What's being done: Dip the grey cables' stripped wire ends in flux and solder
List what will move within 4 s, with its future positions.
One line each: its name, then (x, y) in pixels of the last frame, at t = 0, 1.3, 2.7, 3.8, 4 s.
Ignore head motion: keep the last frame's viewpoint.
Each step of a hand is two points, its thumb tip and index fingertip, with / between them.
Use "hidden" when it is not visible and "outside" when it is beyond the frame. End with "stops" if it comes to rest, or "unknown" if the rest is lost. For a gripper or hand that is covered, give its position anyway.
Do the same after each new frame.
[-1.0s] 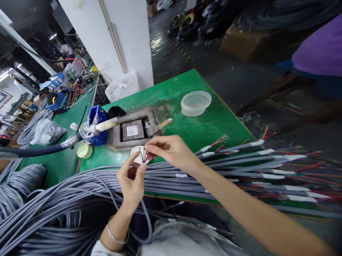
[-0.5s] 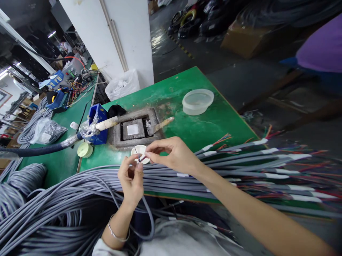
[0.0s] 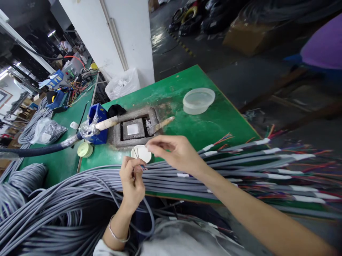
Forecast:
grey cable with stripped coloured wire ends: hidden (147, 198) (135, 169) (129, 173) (128, 178)
right hand: (145, 147)/(143, 151) (144, 152)/(142, 156) (148, 175)/(148, 179) (141, 185)/(144, 189) (141, 195)/(144, 198)

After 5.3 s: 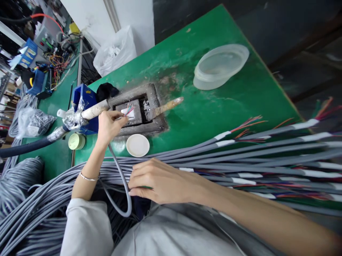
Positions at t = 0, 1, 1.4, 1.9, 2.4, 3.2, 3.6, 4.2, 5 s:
grey cable with stripped coloured wire ends: (121, 174) (147, 201) (149, 201) (147, 200) (147, 197) (144, 205) (145, 207) (146, 209) (147, 209)
left hand: (127, 118)/(126, 120) (149, 159)/(139, 138) (136, 152)/(137, 145) (140, 152)/(138, 142) (144, 153)/(137, 151) (136, 156)/(134, 164) (141, 159)/(141, 165) (131, 158)/(133, 160) (129, 159)/(135, 165)
right hand: (129, 191)/(132, 192) (135, 146)/(136, 146) (137, 144)/(141, 149) (139, 153)/(134, 151) (139, 144)/(140, 151) (140, 153)/(138, 159) (137, 151)/(134, 156) (138, 156)/(137, 157) (137, 156)/(137, 163)

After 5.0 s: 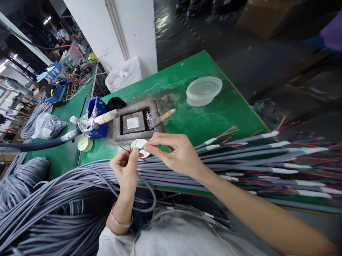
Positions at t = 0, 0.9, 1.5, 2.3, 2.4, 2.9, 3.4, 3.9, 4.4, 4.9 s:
grey cable with stripped coloured wire ends: (150, 187) (149, 187) (150, 188) (151, 187) (151, 187) (151, 187) (152, 186) (141, 187) (142, 189) (139, 162)
left hand: (137, 147)/(141, 156) (136, 149)/(137, 155) (142, 150)/(139, 161) (139, 149)/(138, 160) (139, 148)/(138, 160) (136, 148)/(138, 154) (135, 147)/(136, 154) (141, 148)/(138, 153) (137, 148)/(137, 151) (129, 123)/(128, 125)
right hand: (144, 146)/(143, 152) (147, 143)/(145, 148) (149, 139)/(146, 141) (146, 143)/(147, 150) (146, 144)/(147, 151) (146, 142)/(148, 150) (144, 145)/(146, 152) (156, 130)/(157, 139) (159, 131)/(158, 139) (168, 125)/(166, 133)

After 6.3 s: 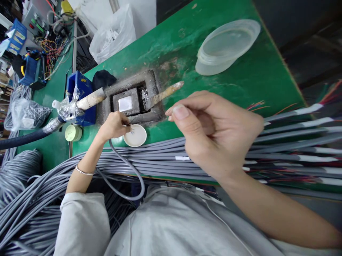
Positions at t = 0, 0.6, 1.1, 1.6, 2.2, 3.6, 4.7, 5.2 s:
grey cable with stripped coloured wire ends: (131, 166) (134, 149) (133, 155) (134, 180) (145, 182) (143, 184) (142, 186) (145, 184)
left hand: (129, 129)/(128, 133) (122, 104)/(123, 107) (126, 103)/(122, 110) (123, 128)/(120, 137) (133, 141)/(128, 133) (133, 144)/(131, 155) (130, 147)/(132, 154) (128, 144)/(126, 152)
right hand: (176, 107)/(170, 122) (181, 102)/(171, 122) (177, 103)/(173, 118) (149, 121)/(148, 130) (130, 140)/(129, 137) (137, 131)/(138, 136) (134, 138)/(136, 143) (138, 132)/(137, 138)

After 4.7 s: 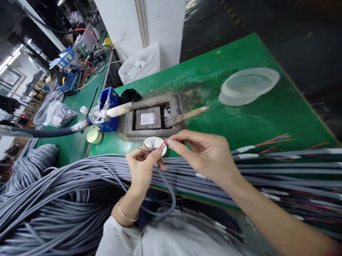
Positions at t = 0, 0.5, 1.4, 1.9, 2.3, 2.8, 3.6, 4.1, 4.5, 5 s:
grey cable with stripped coloured wire ends: (168, 186) (171, 184) (172, 192) (170, 191) (158, 189) (157, 189) (167, 185) (171, 185) stops
left hand: (162, 148)/(159, 156) (159, 146)/(153, 154) (159, 149)/(152, 160) (158, 151)/(151, 160) (156, 149)/(149, 154) (152, 148)/(150, 152) (156, 143)/(151, 147) (159, 144)/(153, 151) (156, 142)/(153, 152) (155, 142)/(152, 152)
right hand: (165, 142)/(165, 147) (169, 137)/(167, 143) (169, 141)/(165, 143) (180, 130)/(179, 135) (179, 130)/(176, 135) (181, 129)/(178, 135) (173, 132)/(170, 137) (166, 138)/(162, 143) stops

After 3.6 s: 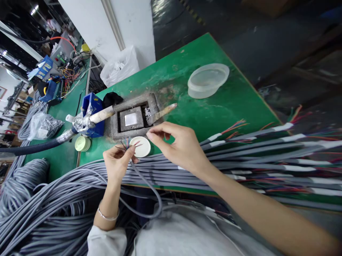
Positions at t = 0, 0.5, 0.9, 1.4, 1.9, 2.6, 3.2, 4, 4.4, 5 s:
grey cable with stripped coloured wire ends: (150, 186) (153, 186) (154, 185) (154, 186) (151, 187) (147, 190) (142, 181) (145, 153) (145, 153) (142, 170)
left hand: (136, 146)/(134, 150) (138, 147)/(135, 154) (135, 146)/(135, 155) (134, 146)/(133, 156) (131, 147)/(130, 156) (136, 150)/(134, 154) (130, 140)/(128, 145) (130, 117)/(130, 117) (131, 118)/(132, 116) (135, 126)/(127, 132)
right hand: (149, 134)/(148, 139) (143, 140)/(142, 146) (143, 141)/(141, 146) (143, 141)/(142, 147) (153, 129)/(152, 134) (152, 132)/(151, 139) (157, 128)/(157, 134) (164, 120)/(164, 129) stops

